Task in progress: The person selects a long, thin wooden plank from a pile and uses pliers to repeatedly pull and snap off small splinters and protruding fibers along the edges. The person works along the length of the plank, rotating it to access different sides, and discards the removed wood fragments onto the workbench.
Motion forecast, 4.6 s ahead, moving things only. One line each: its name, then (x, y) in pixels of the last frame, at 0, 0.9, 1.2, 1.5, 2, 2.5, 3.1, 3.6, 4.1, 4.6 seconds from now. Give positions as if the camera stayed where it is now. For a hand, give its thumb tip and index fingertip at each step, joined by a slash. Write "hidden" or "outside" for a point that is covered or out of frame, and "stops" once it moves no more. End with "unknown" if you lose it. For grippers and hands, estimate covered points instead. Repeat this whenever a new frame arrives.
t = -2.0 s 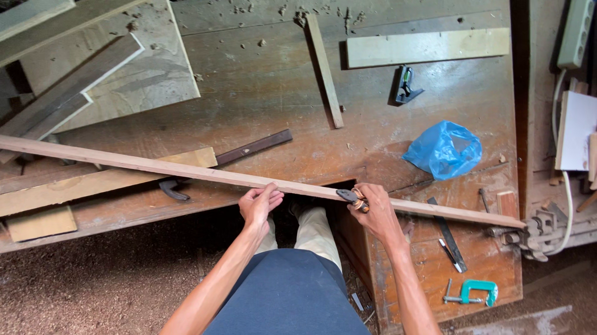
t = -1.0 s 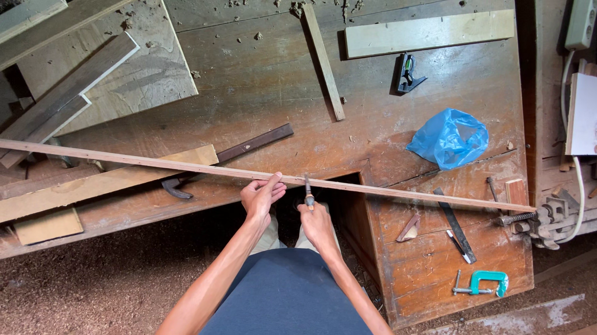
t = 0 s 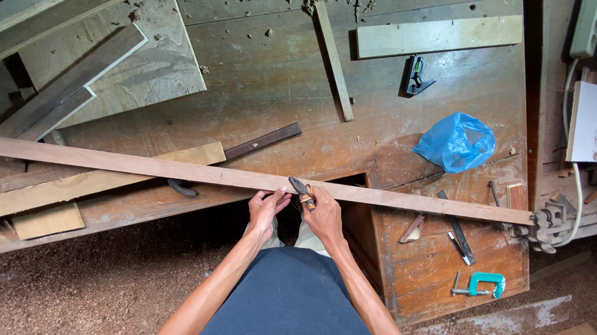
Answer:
long thin pinkish wooden plank: (267, 182) (265, 180) (265, 182) (263, 181) (263, 182) (265, 183) (232, 172) (230, 171) (227, 170) (221, 172)
pliers with orange and black handles: (305, 196) (314, 198) (302, 210) (313, 221) (311, 212) (261, 202) (237, 203) (234, 201) (242, 197) (247, 187)
left hand: (281, 189)/(280, 190) (282, 187)/(281, 190) (282, 187)/(281, 191) (284, 187)/(282, 190) (277, 195)/(276, 195) (212, 183)/(209, 171) stops
right hand: (303, 199)/(309, 194) (304, 198)/(309, 194) (298, 211)/(299, 211) (306, 223)/(310, 219) (302, 216)/(301, 214) (255, 209)/(265, 200) (228, 201)/(234, 209) (225, 199)/(232, 204) (234, 194)/(244, 200) (240, 188)/(248, 193)

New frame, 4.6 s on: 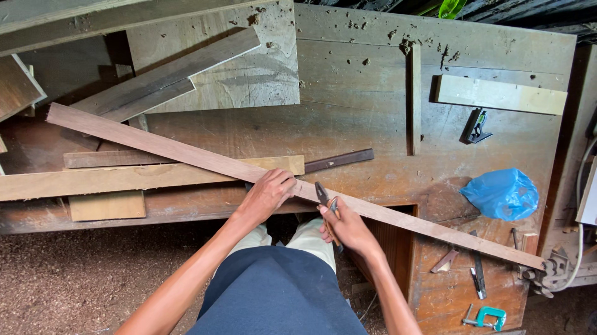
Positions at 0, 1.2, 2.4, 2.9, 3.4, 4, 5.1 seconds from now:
long thin pinkish wooden plank: (304, 190) (341, 204) (334, 199) (319, 194) (314, 190) (316, 190) (339, 203)
pliers with orange and black handles: (327, 208) (336, 201) (332, 211) (324, 209) (323, 199) (324, 206) (303, 215)
right hand: (323, 209)/(325, 214) (332, 199)/(332, 206) (329, 219)/(333, 217) (325, 212)/(322, 212) (326, 206)/(334, 201) (318, 202)/(325, 222) (306, 213)/(294, 222)

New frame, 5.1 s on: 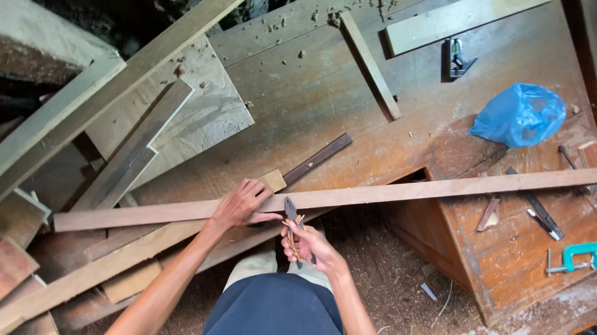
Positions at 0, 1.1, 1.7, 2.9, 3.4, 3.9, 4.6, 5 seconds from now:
long thin pinkish wooden plank: (325, 198) (320, 205) (321, 196) (320, 190) (322, 190) (317, 202) (314, 209) (320, 211)
pliers with orange and black handles: (292, 224) (288, 225) (283, 222) (275, 224) (281, 220) (276, 228) (274, 230) (276, 226)
left hand: (278, 215)/(268, 192) (273, 215)/(264, 196) (270, 216)/(265, 197) (268, 215)/(263, 198) (268, 216)/(264, 195) (266, 213)/(261, 195) stops
right hand: (293, 221)/(286, 234) (279, 230)/(288, 239) (274, 229)/(275, 240) (272, 224)/(272, 228) (274, 228)/(273, 233) (275, 228)/(268, 225) (276, 236)/(271, 235) (285, 231)/(279, 234)

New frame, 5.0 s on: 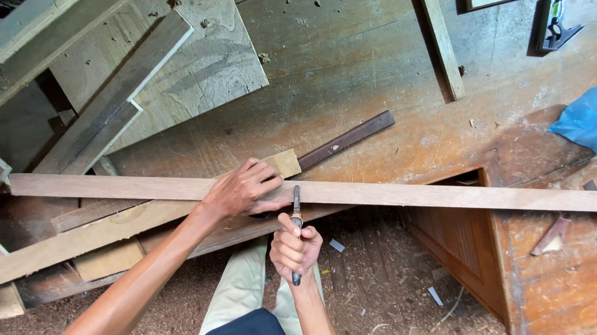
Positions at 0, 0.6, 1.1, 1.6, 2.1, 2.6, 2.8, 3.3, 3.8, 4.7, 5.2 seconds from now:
long thin pinkish wooden plank: (338, 193) (342, 193) (341, 189) (341, 183) (332, 179) (333, 172) (354, 166) (354, 166) (354, 166) (335, 163) (327, 149)
pliers with orange and black handles: (297, 223) (291, 220) (287, 221) (278, 217) (307, 222) (415, 229) (490, 246) (527, 247) (553, 260) (344, 222) (345, 192)
left hand: (281, 205)/(278, 182) (281, 207)/(277, 183) (280, 204)/(277, 182) (277, 205)/(277, 179) (280, 201)/(272, 177) (351, 220)/(348, 190) (414, 245)/(413, 231) (479, 265)/(475, 257) (503, 265)/(495, 257) (280, 246)/(273, 241) (237, 210)/(231, 192)
right hand: (308, 231)/(301, 234) (294, 221)/(293, 235) (282, 219)/(283, 233) (271, 216)/(270, 229) (291, 218)/(295, 231) (401, 226)/(402, 239) (477, 240)/(473, 254) (534, 238)/(519, 230) (567, 258)/(540, 235) (353, 220)/(347, 206) (348, 198)/(347, 185)

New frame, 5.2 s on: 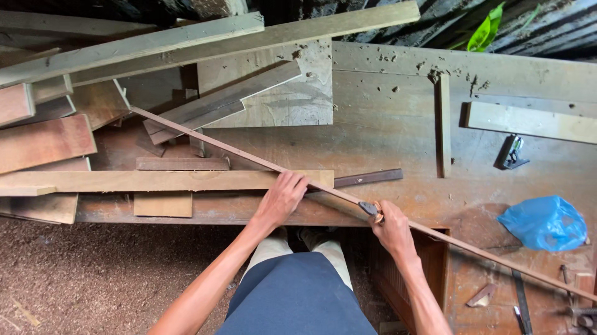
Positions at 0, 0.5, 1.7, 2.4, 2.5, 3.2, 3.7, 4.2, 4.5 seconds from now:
long thin pinkish wooden plank: (345, 197) (340, 198) (331, 187) (340, 183) (344, 183) (328, 187) (342, 201) (349, 200) (371, 227)
pliers with orange and black handles: (374, 212) (379, 214) (435, 255) (332, 186) (339, 182) (340, 197) (421, 254) (435, 255) (481, 316)
left hand: (305, 193)/(307, 179) (305, 185)/(307, 178) (324, 185)/(323, 168) (311, 187)/(313, 179) (305, 189)/(304, 170) (228, 147)/(226, 148) (220, 146)/(218, 141) (202, 155)/(201, 142) (241, 163)/(241, 150)
right hand: (374, 217)/(377, 208) (377, 218)/(381, 204) (427, 246)/(429, 246) (336, 192)/(336, 181) (334, 190)/(339, 183) (334, 202)/(341, 196) (414, 233)/(414, 243) (423, 234)/(432, 247) (474, 291)/(479, 307)

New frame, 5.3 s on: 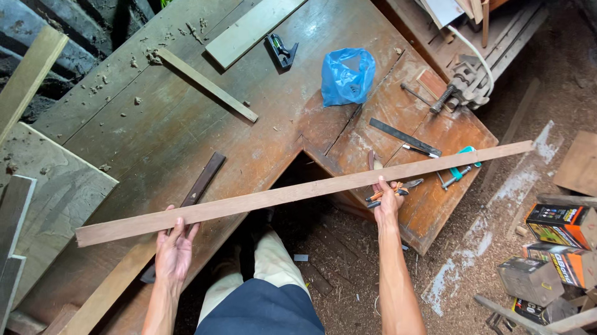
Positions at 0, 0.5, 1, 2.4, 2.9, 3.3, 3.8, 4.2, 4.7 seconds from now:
long thin pinkish wooden plank: (315, 189) (322, 184) (262, 206) (212, 227) (177, 248) (175, 256) (157, 261) (161, 260) (156, 265)
pliers with orange and black handles: (393, 191) (388, 194) (188, 242) (189, 233) (137, 243) (91, 237) (69, 254) (93, 243) (73, 249)
left hand: (178, 223)/(172, 208) (184, 219)/(185, 211) (184, 228)/(193, 223) (170, 238)/(184, 238) (153, 246)/(167, 243) (136, 253)/(145, 248) (122, 249)/(138, 243) (128, 247)/(146, 241) (125, 249)/(139, 243)
right hand: (381, 179)/(392, 184) (372, 177)/(382, 184) (173, 250)/(186, 249) (179, 240)/(189, 234) (128, 255)/(147, 254) (84, 251)/(105, 238) (56, 267)/(88, 247) (77, 256)/(109, 234) (67, 261)/(89, 246)

